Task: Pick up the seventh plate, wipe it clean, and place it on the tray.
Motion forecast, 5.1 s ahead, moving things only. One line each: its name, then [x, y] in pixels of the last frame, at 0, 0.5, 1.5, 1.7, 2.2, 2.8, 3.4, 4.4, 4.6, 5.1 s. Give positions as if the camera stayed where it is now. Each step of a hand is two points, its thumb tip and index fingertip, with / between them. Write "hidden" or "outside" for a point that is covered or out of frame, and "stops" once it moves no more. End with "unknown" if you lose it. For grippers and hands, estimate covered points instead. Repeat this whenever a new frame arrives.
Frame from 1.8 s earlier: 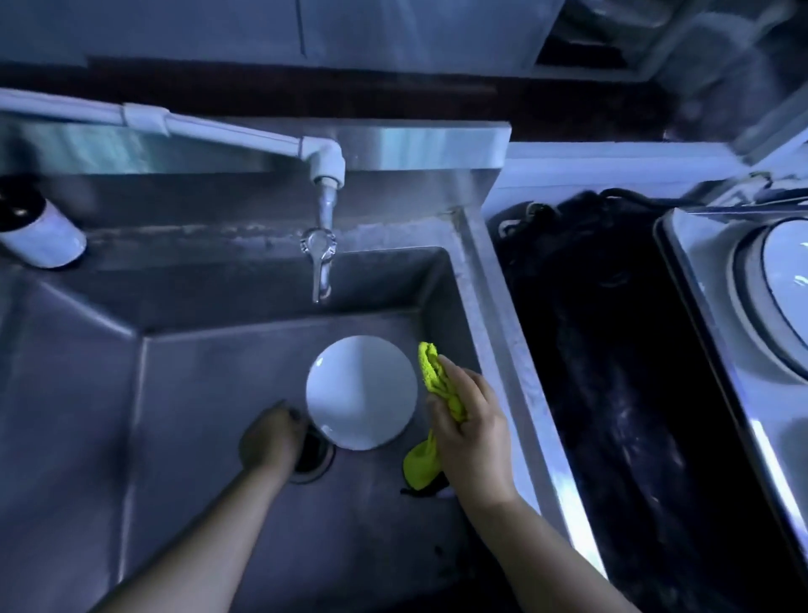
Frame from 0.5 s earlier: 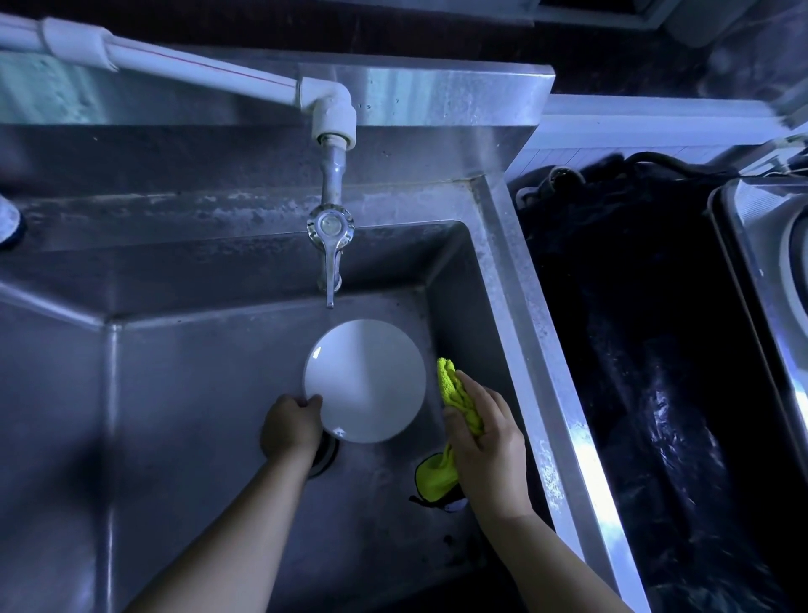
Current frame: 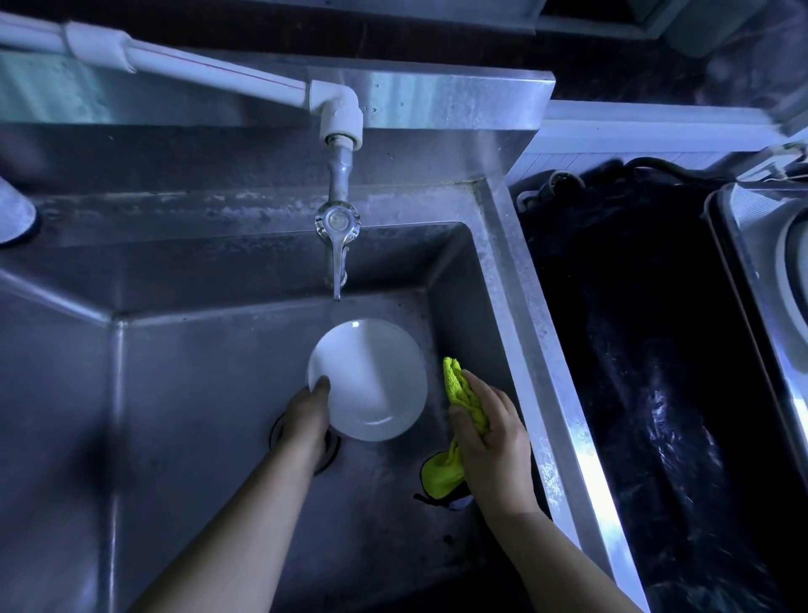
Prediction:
white round plate: [367, 379] [325, 443] hidden hidden hidden hidden hidden hidden hidden hidden
yellow-green and gray cloth: [457, 427] [469, 451] hidden hidden hidden hidden hidden hidden hidden hidden
left hand: [322, 378]/[327, 380] [234, 441]/[252, 475] unknown

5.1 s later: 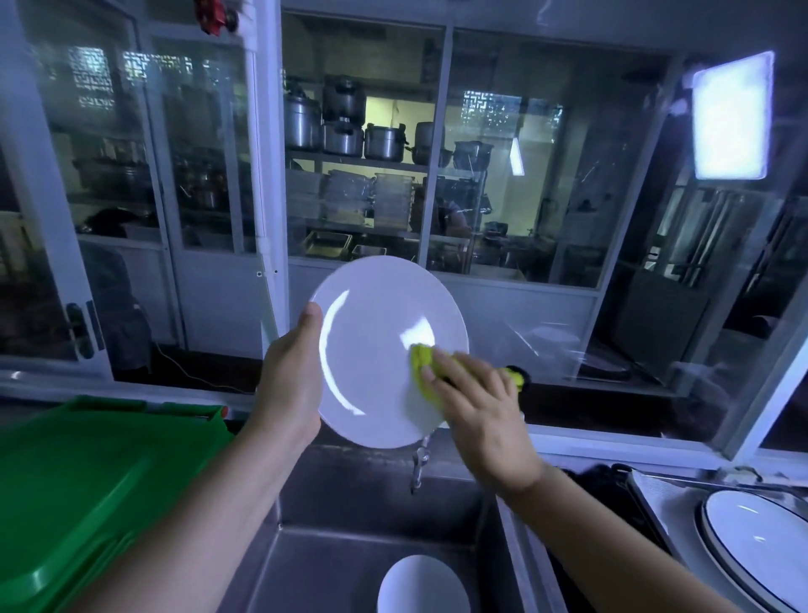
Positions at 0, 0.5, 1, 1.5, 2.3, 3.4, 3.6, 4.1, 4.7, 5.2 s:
white round plate: [388, 351] [425, 387] [400, 329] [405, 353] [428, 370] [407, 369] [426, 399] [433, 349] [438, 406] [454, 378]
yellow-green and gray cloth: [454, 377] [442, 315] [453, 413] [464, 361] [454, 335] [503, 391] [455, 379] [460, 421] [511, 423] [500, 419]
left hand: [305, 298]/[339, 317] [370, 316]/[404, 339] [324, 310]/[354, 308] [384, 303]/[405, 334] [396, 328]/[402, 332] [373, 324]/[375, 344] [429, 350]/[422, 378] [411, 331]/[411, 341] [441, 363]/[433, 371] [456, 347]/[437, 361]
right hand: [447, 400]/[424, 366] [385, 331]/[371, 289] [458, 334]/[467, 322] [465, 354]/[461, 341] [419, 352]/[439, 304] [495, 361]/[484, 329] [433, 320]/[419, 290] [498, 326]/[479, 325] [503, 329]/[497, 343] [530, 313]/[518, 329]

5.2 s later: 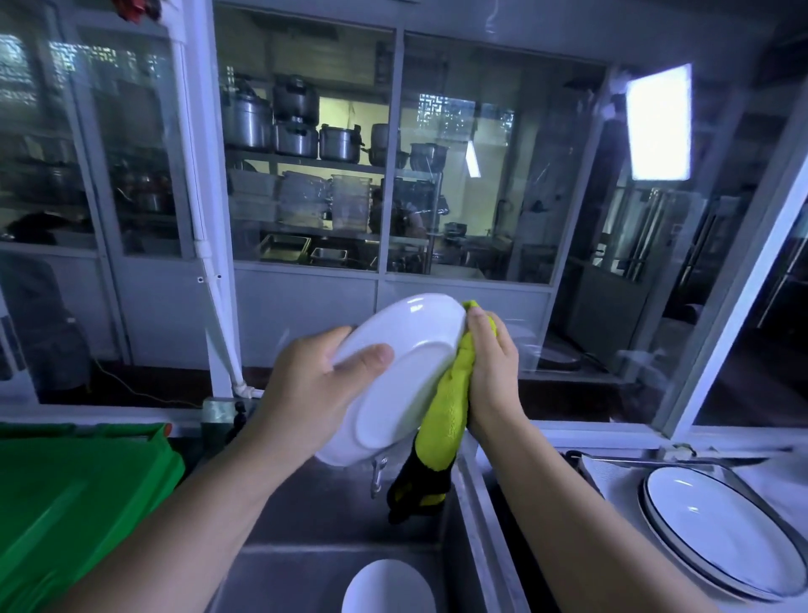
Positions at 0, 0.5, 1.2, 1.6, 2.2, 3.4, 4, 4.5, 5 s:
white round plate: [393, 379] [396, 387] [382, 381] [379, 390] [384, 390] [349, 392] [386, 413] [685, 585] outside
yellow-green and gray cloth: [442, 417] [466, 441] [441, 435] [412, 360] [420, 351] [410, 452] [503, 587] outside outside
left hand: [388, 347]/[374, 362] [377, 356]/[388, 348] [355, 343]/[362, 352] [340, 345]/[360, 356] [344, 342]/[362, 347] [293, 348]/[300, 349] [341, 386]/[351, 379] [700, 557]/[686, 576] outside
right hand: [469, 309]/[457, 326] [472, 326]/[463, 346] [467, 336]/[462, 338] [376, 367]/[396, 329] [416, 343]/[413, 315] [422, 347]/[418, 358] [518, 492]/[517, 499] outside outside

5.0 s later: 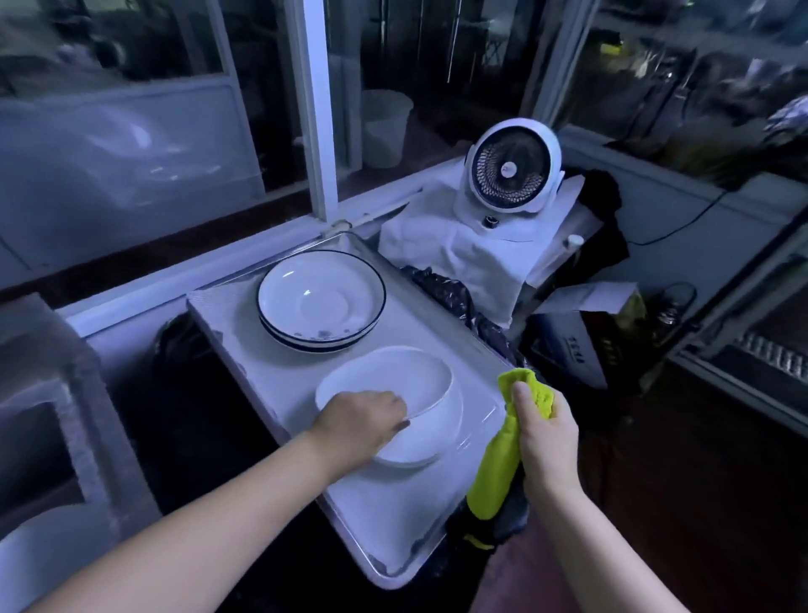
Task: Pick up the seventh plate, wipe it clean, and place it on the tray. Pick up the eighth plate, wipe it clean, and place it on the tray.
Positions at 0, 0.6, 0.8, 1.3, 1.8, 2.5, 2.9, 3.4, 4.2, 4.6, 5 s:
white round plate: [384, 389] [403, 399] [403, 400] [403, 400] [403, 400] [403, 400] [403, 400] hidden hidden hidden hidden
white round plate: [50, 560] [50, 560] [50, 560] [50, 560] [50, 560] [50, 560] [50, 560] [50, 560] [43, 561] outside outside
yellow-green and gray cloth: [504, 455] [521, 453] [513, 448] [447, 405] [409, 397] [347, 435] outside outside [1, 584] outside outside
left hand: [389, 442]/[379, 428] [423, 474]/[404, 438] [425, 489]/[408, 440] [384, 477]/[350, 421] [379, 481]/[331, 422] [271, 477]/[253, 436] outside outside outside outside outside
right hand: [517, 383]/[520, 384] [536, 389]/[537, 392] [521, 386]/[524, 390] [414, 380]/[431, 346] [358, 421]/[342, 388] [344, 464]/[320, 422] outside outside outside/[24, 515] outside/[14, 515] outside

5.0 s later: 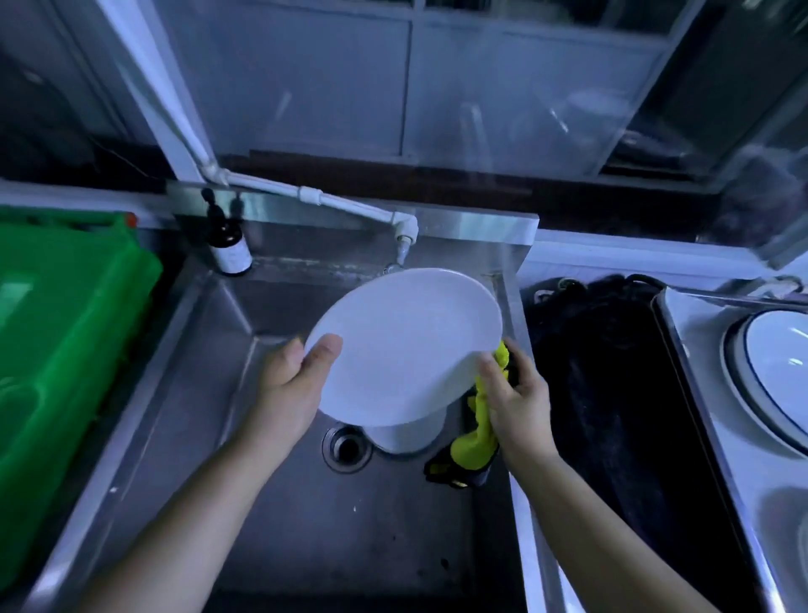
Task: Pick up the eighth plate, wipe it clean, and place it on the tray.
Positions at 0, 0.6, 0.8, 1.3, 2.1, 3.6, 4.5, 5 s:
white round plate: [403, 346] [423, 260] [411, 286] [223, 102] [179, 190] outside hidden [290, 76]
yellow-green and gray cloth: [480, 423] [569, 413] [627, 302] [335, 175] hidden [518, 246] [631, 35] hidden
right hand: [479, 355]/[479, 340] [578, 259]/[584, 241] [641, 201]/[731, 89] unknown

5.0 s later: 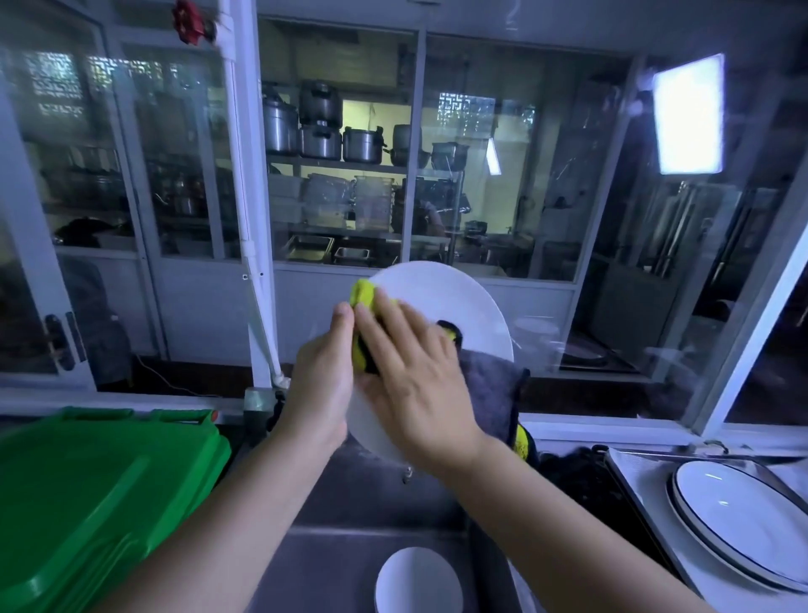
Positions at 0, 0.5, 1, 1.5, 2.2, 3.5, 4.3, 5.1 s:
white round plate: [425, 363] [382, 329] [394, 319] [426, 376] [395, 324] [432, 351] [423, 358] [415, 390]
yellow-green and gray cloth: [436, 360] [453, 355] [379, 390] [445, 311] [470, 402] [444, 328] [421, 385] [458, 378]
left hand: [340, 298]/[376, 319] [293, 278]/[334, 301] [314, 285]/[347, 295] [354, 311]/[378, 357] [316, 294]/[348, 312] [381, 305]/[398, 314] [373, 305]/[376, 326] [410, 342]/[390, 373]
right hand: [363, 361]/[365, 302] [452, 380]/[439, 339] [378, 406]/[357, 374] [413, 317]/[413, 267] [456, 318]/[457, 311] [410, 336]/[437, 294] [408, 392]/[401, 358] [438, 289]/[426, 292]

